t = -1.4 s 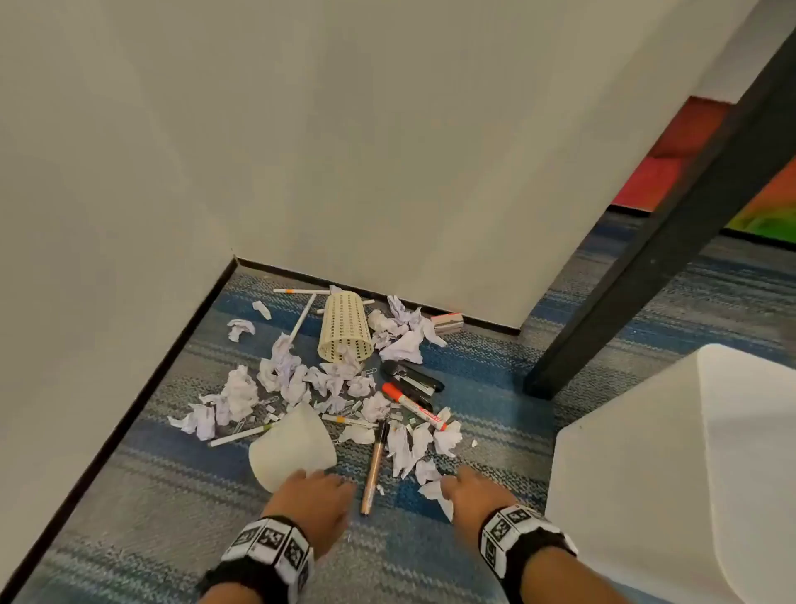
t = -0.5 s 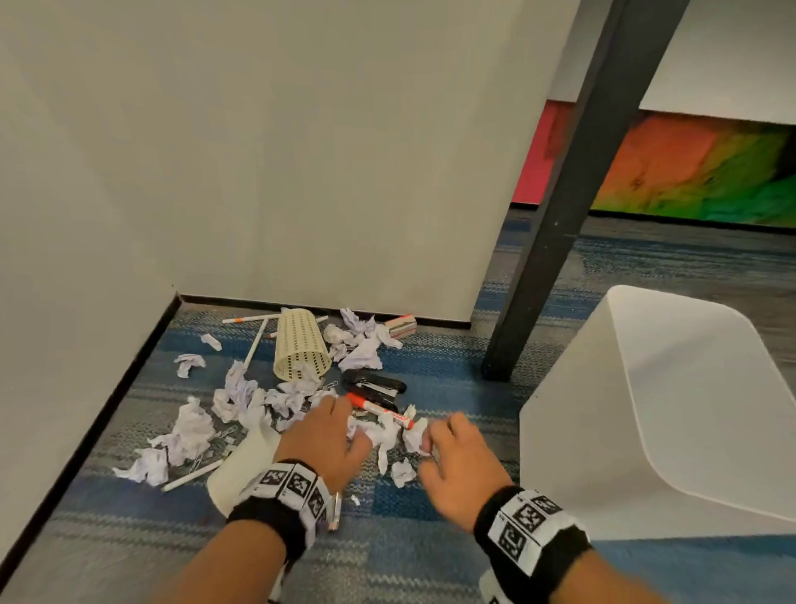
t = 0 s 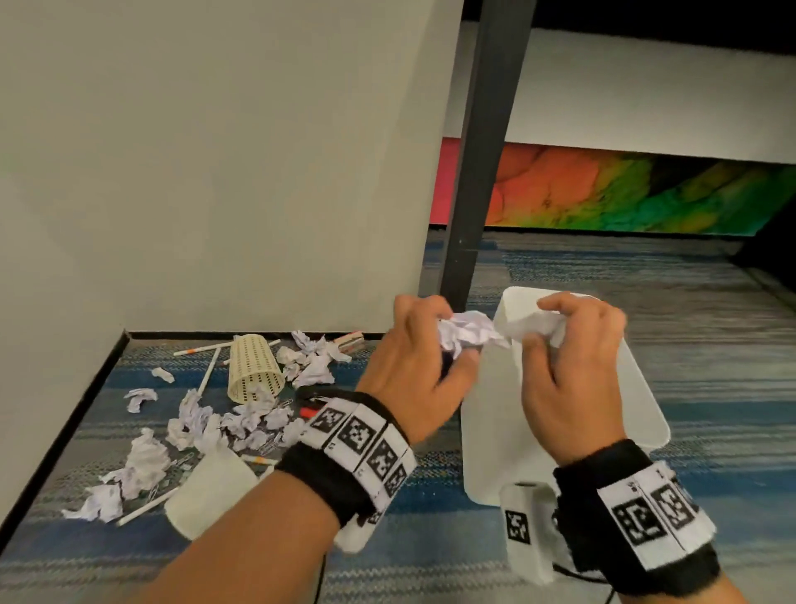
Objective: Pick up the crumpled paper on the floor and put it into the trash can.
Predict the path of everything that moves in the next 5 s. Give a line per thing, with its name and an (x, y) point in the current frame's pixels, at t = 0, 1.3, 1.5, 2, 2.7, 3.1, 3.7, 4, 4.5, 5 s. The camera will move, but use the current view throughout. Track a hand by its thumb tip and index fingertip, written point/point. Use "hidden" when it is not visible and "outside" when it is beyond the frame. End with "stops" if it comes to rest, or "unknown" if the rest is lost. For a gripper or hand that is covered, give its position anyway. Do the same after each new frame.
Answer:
long crumpled paper strip: (332, 442) (332, 442) (332, 442) (355, 402) (408, 311) hidden hidden hidden hidden hidden
crumpled white paper piece: (365, 434) (365, 434) (364, 439) (376, 453) (484, 302) hidden hidden hidden hidden hidden
small crumpled paper scrap: (355, 474) (355, 474) (355, 474) (355, 474) (355, 474) (369, 484) (390, 499) (376, 437) (370, 419) (341, 407)
crumpled pale paper ball: (294, 431) (294, 431) (294, 431) (294, 431) (294, 431) (294, 431) (299, 428) (301, 426) (301, 425) (256, 411)
left hand: (474, 350)/(451, 315) (281, 480)/(301, 449) (292, 466)/(307, 432) (352, 443)/(339, 428) (422, 316)/(419, 304) (557, 375)/(565, 305) (289, 449)/(296, 435) (298, 439)/(297, 414) (303, 428)/(293, 423) (255, 415)/(249, 400)
right hand: (535, 336)/(535, 301) (363, 456)/(357, 452) (364, 447)/(368, 429) (386, 454)/(366, 444) (494, 307)/(480, 284) (610, 350)/(606, 303) (385, 508)/(381, 477) (379, 441)/(372, 439) (361, 419)/(368, 415) (339, 408)/(336, 404)

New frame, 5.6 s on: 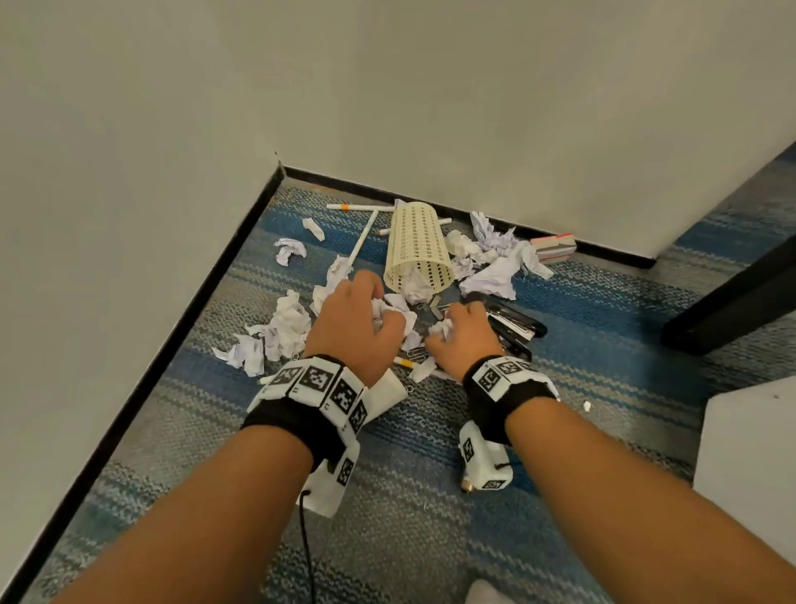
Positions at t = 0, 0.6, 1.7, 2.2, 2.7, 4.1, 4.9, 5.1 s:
small crumpled paper scrap: (440, 329) (453, 361) hidden hidden hidden hidden hidden hidden
large crumpled white paper: (287, 324) (287, 324) (287, 324) (295, 325) (288, 318) (313, 286) hidden hidden
crumpled lavender paper wad: (388, 318) (388, 318) (388, 318) (388, 318) (407, 312) (473, 286) hidden hidden
left hand: (390, 311)/(381, 299) (424, 332)/(414, 335) (781, 361)/(777, 358) (283, 332)/(288, 306) (302, 326)/(283, 311) (334, 300)/(330, 299) unknown
right hand: (429, 334)/(445, 318) (444, 363)/(451, 345) outside (401, 326)/(391, 294) (422, 314)/(403, 306) (467, 312)/(444, 296) unknown

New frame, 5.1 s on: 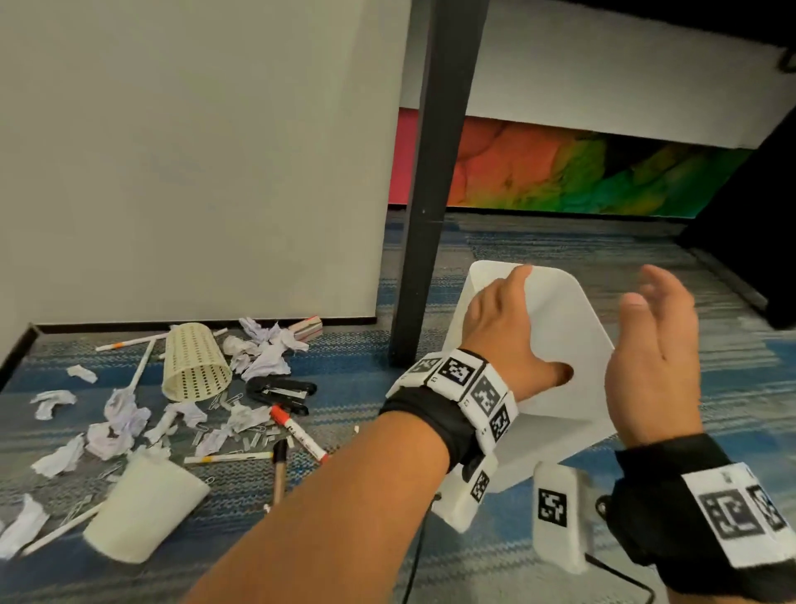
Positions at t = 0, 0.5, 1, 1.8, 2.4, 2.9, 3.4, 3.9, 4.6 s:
jagged crumpled paper: (21, 526) (21, 526) (21, 526) (68, 410) (494, 303) hidden hidden hidden hidden
crumpled whitish paper piece: (247, 416) (247, 416) (247, 404) (246, 379) (586, 295) hidden hidden hidden hidden
small lavender paper scrap: (211, 441) (211, 441) (211, 441) (211, 441) (211, 441) (211, 441) (198, 444) (218, 423) (249, 391)
small white paper scrap: hidden hidden (149, 451) (149, 451) (149, 451) (149, 451) (149, 451) (154, 449) (144, 384)
left hand: (568, 368)/(529, 267) (204, 398)/(207, 377) (10, 517)/outside (87, 406)/(78, 398) (501, 313)/(503, 293) (346, 351)/(353, 351) (63, 459)/(67, 458) (132, 470)/(155, 443) (150, 395)/(148, 379)
right hand: (632, 296)/(640, 259) (289, 378)/(278, 362) (240, 434)/(220, 404) (236, 387)/(237, 374) (549, 297)/(574, 269) (361, 368)/(355, 348) (211, 444)/(188, 428) (198, 424)/(179, 397) (244, 394)/(234, 373)

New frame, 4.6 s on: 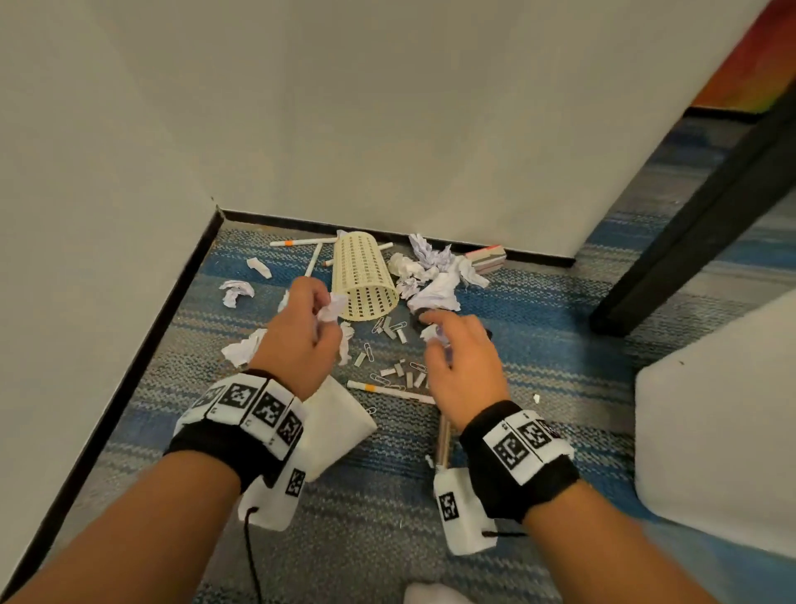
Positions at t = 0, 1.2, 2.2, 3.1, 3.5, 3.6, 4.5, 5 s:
flattened crumpled white paper: (243, 350) (243, 350) hidden (205, 316) hidden hidden hidden hidden
curled crumpled paper: (236, 291) (236, 291) (236, 291) (236, 291) (238, 293) (228, 287) outside outside
twisted white paper scrap: (345, 340) (345, 340) (345, 340) (309, 336) (345, 314) (357, 302) outside hidden
left hand: (331, 319)/(332, 301) (710, 325)/(783, 309) (267, 373)/(262, 339) (209, 319)/(215, 297) (243, 293)/(233, 292) (236, 288)/(229, 294) outside outside
right hand: (430, 339)/(419, 310) (785, 503)/(772, 490) (382, 341)/(360, 326) (321, 343)/(315, 328) (326, 315)/(343, 318) (354, 303)/(362, 316) outside outside

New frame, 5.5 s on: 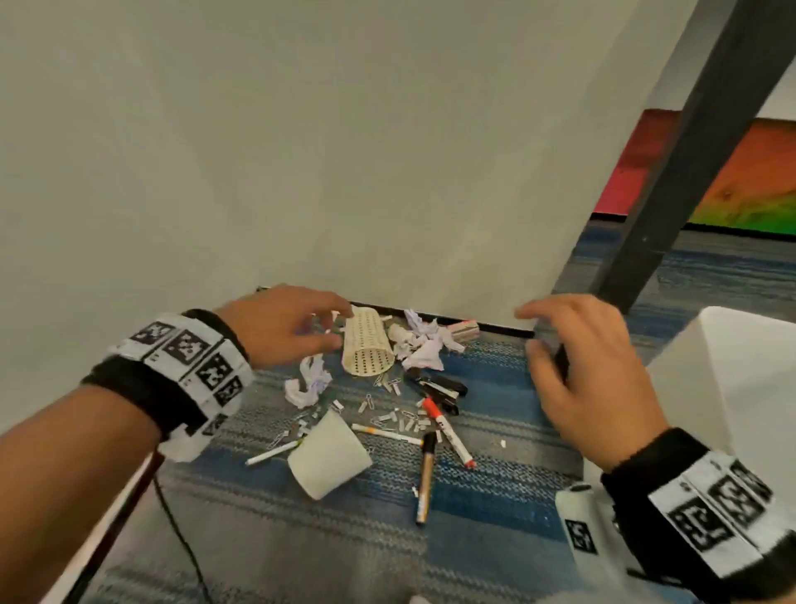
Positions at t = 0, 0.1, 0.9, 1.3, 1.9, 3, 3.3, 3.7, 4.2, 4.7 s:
small crumpled white paper: (298, 394) (298, 394) (298, 394) (295, 390) (314, 374) (728, 342) hidden hidden hidden hidden
crumpled lavender paper: (315, 374) (315, 374) (315, 374) (319, 382) (348, 362) outside hidden hidden hidden hidden
left hand: (351, 338)/(360, 315) (266, 326)/(275, 307) (280, 397)/(298, 377) (291, 400)/(290, 389) (308, 380)/(312, 357) (753, 374)/(727, 320) outside (446, 368)/(450, 364) (293, 355)/(296, 341) (293, 346)/(293, 327)
right hand: (536, 345)/(516, 315) (468, 351)/(448, 330) (334, 379)/(311, 367) (324, 385)/(310, 366) (354, 372)/(331, 364) outside outside (510, 364)/(497, 350) (415, 357)/(409, 335) (434, 347)/(427, 348)

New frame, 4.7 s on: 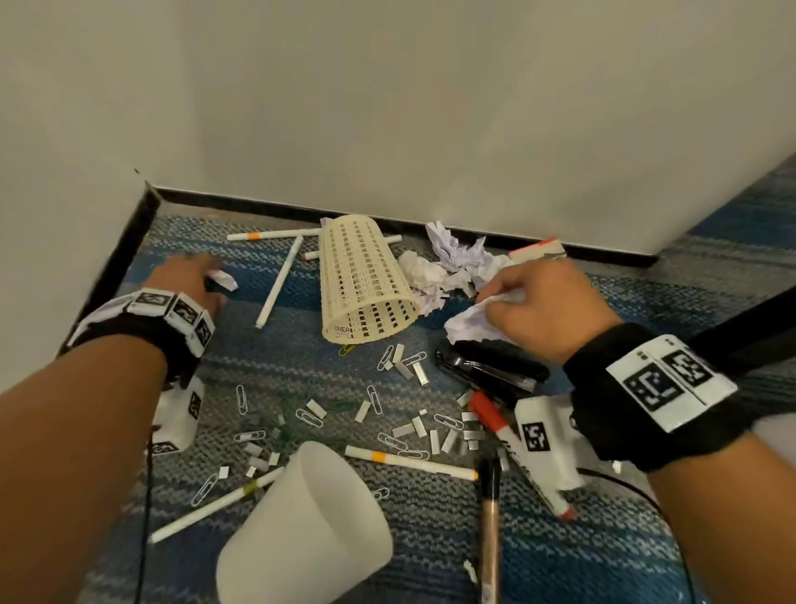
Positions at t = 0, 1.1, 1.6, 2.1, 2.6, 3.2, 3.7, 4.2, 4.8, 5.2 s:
crumpled cream-white paper ball: (424, 274) (424, 274) (424, 274) (424, 274) (424, 274) (415, 257) (405, 238) (393, 215) hidden hidden
crumpled lavender-white paper ball: (505, 279) (505, 279) (505, 279) (505, 279) (505, 279) (492, 247) hidden hidden hidden hidden

